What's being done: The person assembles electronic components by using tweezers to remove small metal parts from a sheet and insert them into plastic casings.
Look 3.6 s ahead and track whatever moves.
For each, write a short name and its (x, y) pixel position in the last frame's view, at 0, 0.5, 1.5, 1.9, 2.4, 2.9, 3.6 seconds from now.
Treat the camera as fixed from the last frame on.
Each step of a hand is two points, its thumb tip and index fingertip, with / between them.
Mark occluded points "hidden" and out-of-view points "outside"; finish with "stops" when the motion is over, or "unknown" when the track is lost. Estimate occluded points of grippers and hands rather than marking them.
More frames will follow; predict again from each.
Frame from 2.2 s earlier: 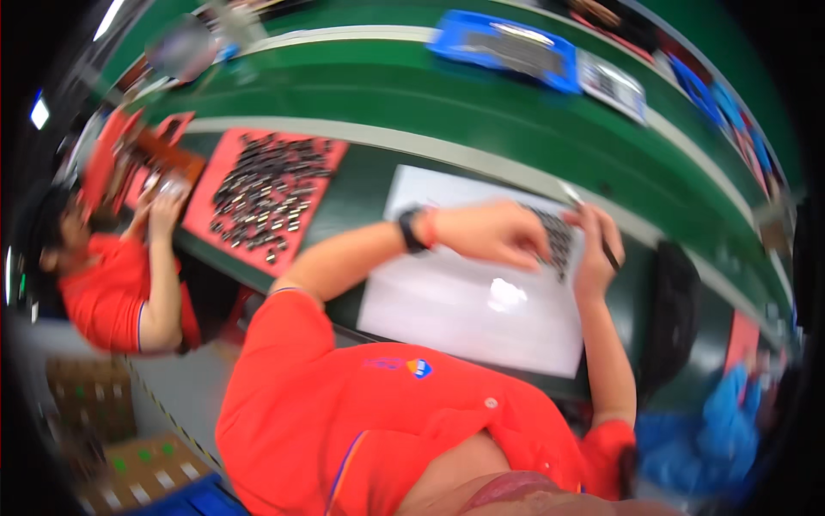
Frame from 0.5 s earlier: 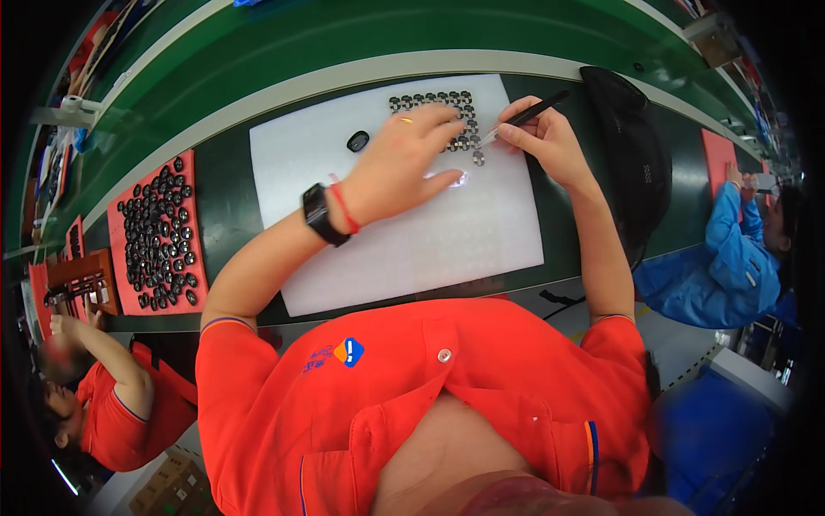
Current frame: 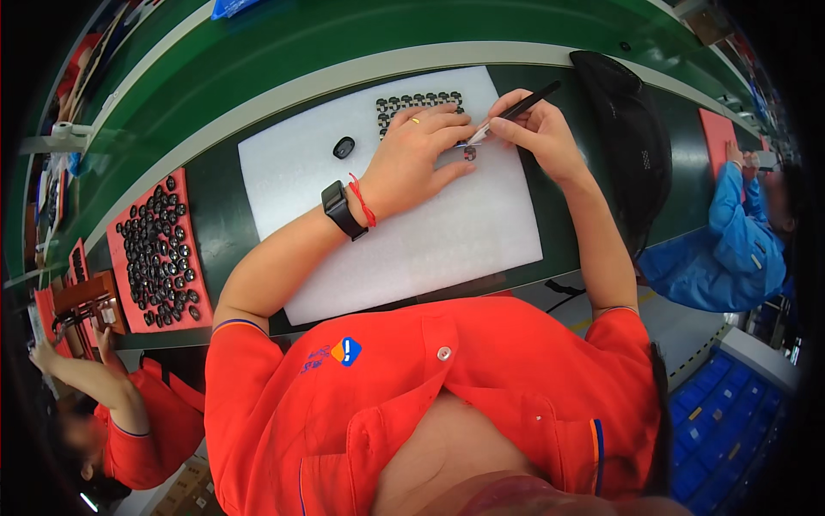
black tweezers with white tips: (513, 112) (524, 115) (523, 117) (528, 116) (513, 101) (397, 94) hidden
clear sheet of small metal parts: (425, 129) (423, 132) (424, 133) (422, 131) (408, 145) stops
small metal insert: (469, 154) hidden hidden (473, 151) (466, 132) (347, 151) hidden
left hand: (465, 166)/(475, 126) (466, 152)/(469, 138) (465, 153)/(469, 141) (472, 161)/(467, 141) (360, 172)/(357, 121) (349, 173)/(344, 138) (354, 171)/(353, 145)
right hand: (495, 125)/(494, 113) (502, 129)/(499, 114) (503, 130)/(502, 116) (510, 126)/(508, 115) (510, 95)/(500, 91) (373, 108)/(375, 104) unknown

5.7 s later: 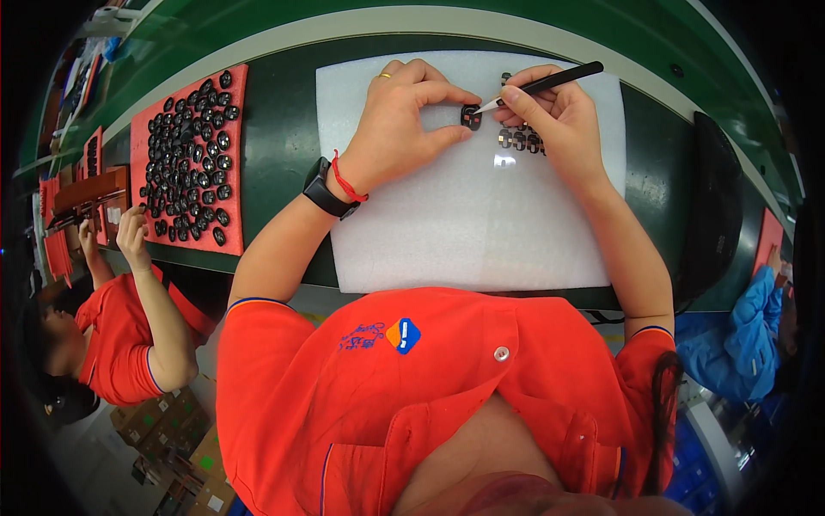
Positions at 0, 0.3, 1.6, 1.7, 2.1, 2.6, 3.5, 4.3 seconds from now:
black tweezers with white tips: hidden hidden (538, 94) (538, 94) (537, 92) (544, 97) (549, 77) (628, 134)
black oval plastic casing: (470, 117) hidden (471, 118) (471, 117) (471, 119) (471, 120) (459, 107) outside

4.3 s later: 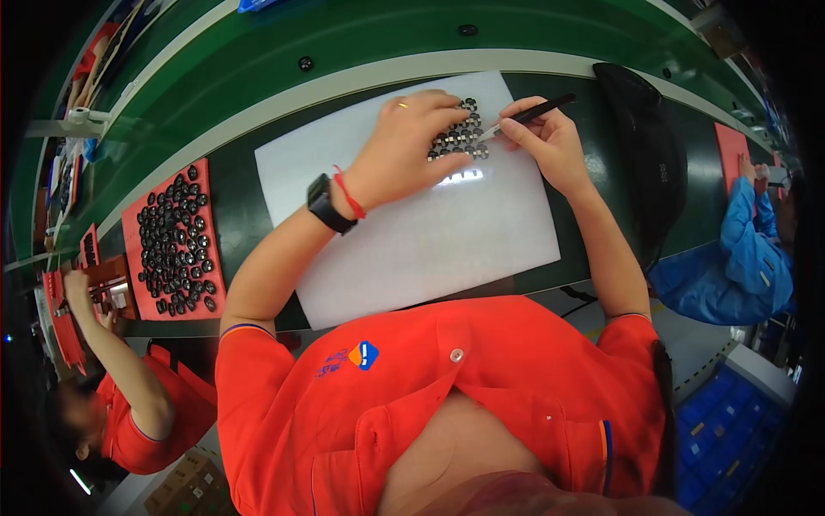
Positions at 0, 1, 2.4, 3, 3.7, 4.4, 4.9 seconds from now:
black tweezers with white tips: (526, 116) (537, 117) (542, 117) (548, 118) (535, 117) (441, 121) (442, 131)
clear sheet of small metal parts: (454, 138) (453, 138) (452, 141) (452, 144) (437, 140) stops
black oval plastic casing: (467, 30) (467, 30) (467, 30) (467, 30) (372, 71) (352, 174) (356, 167)
small metal insert: hidden hidden (485, 152) (497, 150) (490, 141) (390, 164) (389, 170)
left hand: (461, 154)/(460, 113) (478, 157)/(479, 140) (481, 159)/(479, 148) (482, 166)/(481, 139) (391, 80)/(380, 71) (382, 189)/(386, 154) (387, 188)/(386, 159)
right hand: (506, 124)/(503, 114) (520, 124)/(515, 112) (527, 124)/(523, 110) (537, 119)/(530, 114) (530, 112)/(527, 108) (421, 125)/(423, 122) (420, 141)/(423, 133)

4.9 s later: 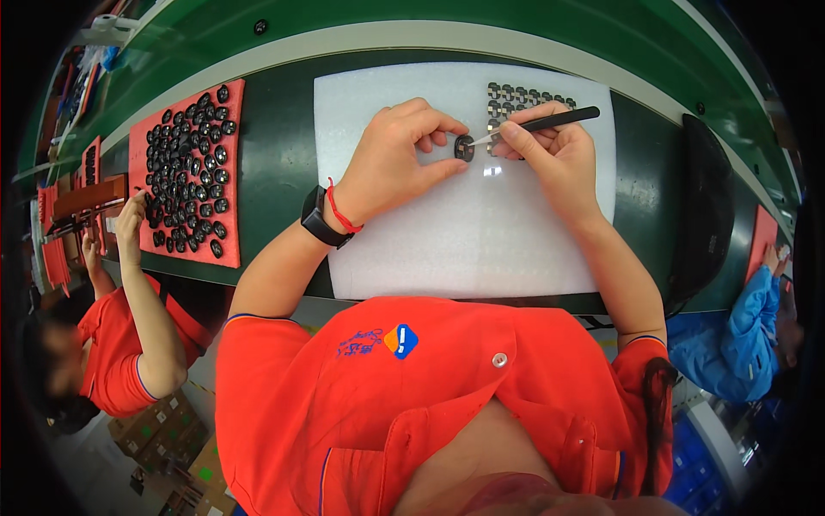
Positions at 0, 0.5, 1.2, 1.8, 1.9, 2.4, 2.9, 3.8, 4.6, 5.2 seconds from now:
black tweezers with white tips: (535, 125) (533, 126) (531, 127) (526, 123) (525, 120) (536, 123) (533, 120) (524, 131) (599, 108) (615, 140)
black oval plastic casing: (464, 148) (463, 148) (465, 149) (464, 152) (461, 152) (459, 153) (460, 151) (466, 146) outside outside
left hand: (455, 164)/(464, 134) (455, 165)/(462, 136) (457, 165)/(462, 135) (457, 165)/(465, 137) (457, 164)/(465, 138) (459, 164)/(466, 140) (456, 162)/(471, 136) (453, 162)/(477, 137) (429, 1)/outside (554, 174)/(577, 126)

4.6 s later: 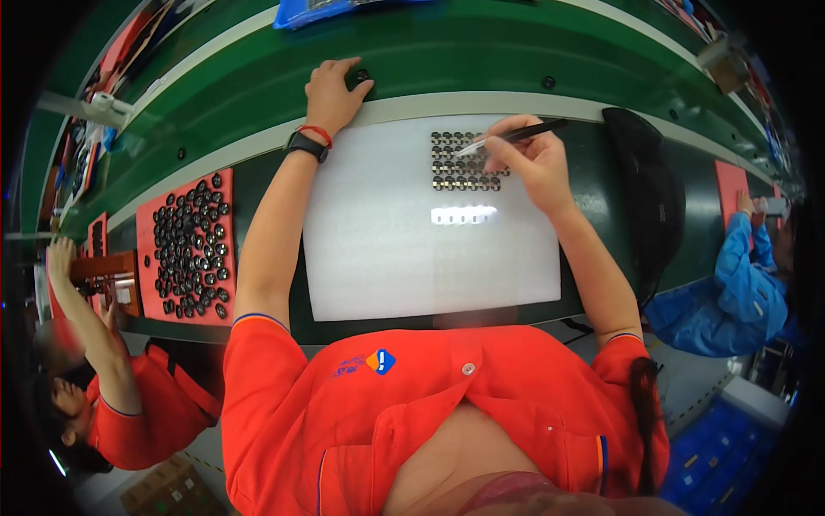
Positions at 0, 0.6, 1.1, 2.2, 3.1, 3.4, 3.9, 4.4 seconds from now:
black tweezers with white tips: (512, 135) (541, 159) (545, 159) (545, 167) (554, 161) (551, 166) (565, 157) (558, 154)
black oval plastic casing: (360, 77) (308, 93) stops
black oval plastic casing: (548, 83) (548, 83) (548, 83) (548, 83) (548, 83) (548, 83) (548, 83) (444, 78)
small metal insert: hidden hidden hidden hidden hidden (497, 185) (512, 174) (508, 169)
left hand: (369, 82)/(362, 63) (492, 204)/(502, 158) (491, 195)/(503, 167) (491, 187)/(496, 176) unknown
right hand: (491, 143)/(491, 133) (522, 165)/(524, 156) (529, 164)/(528, 157) (529, 174)/(527, 163) (540, 165)/(539, 154) (535, 171)/(534, 160) (554, 156)/(550, 152) (550, 151)/(546, 147)

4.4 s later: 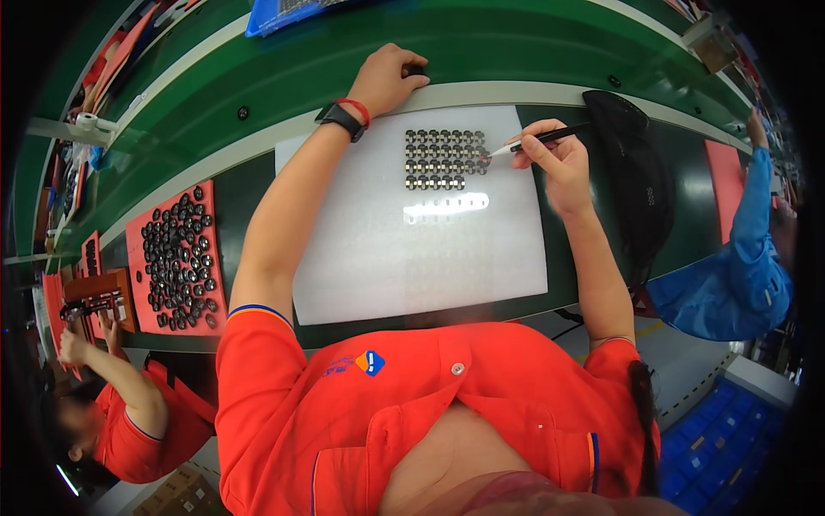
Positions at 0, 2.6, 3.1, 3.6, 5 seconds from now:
black tweezers with white tips: (536, 139) (442, 144) (431, 137) (431, 132) (435, 126)
black oval plastic casing: (414, 71) (381, 179) (382, 179) (382, 183) (197, 63)
small metal insert: (485, 159) (394, 180) hidden hidden hidden
left hand: (425, 83)/(424, 66) (391, 195)/(391, 172) (389, 192)/(390, 169) (392, 193)/(394, 173) (50, 412)/(111, 380)
right hand: (527, 137)/(524, 133) (419, 158)/(421, 147) (417, 161)/(413, 152) (417, 151)/(413, 143) (417, 143)/(415, 137)

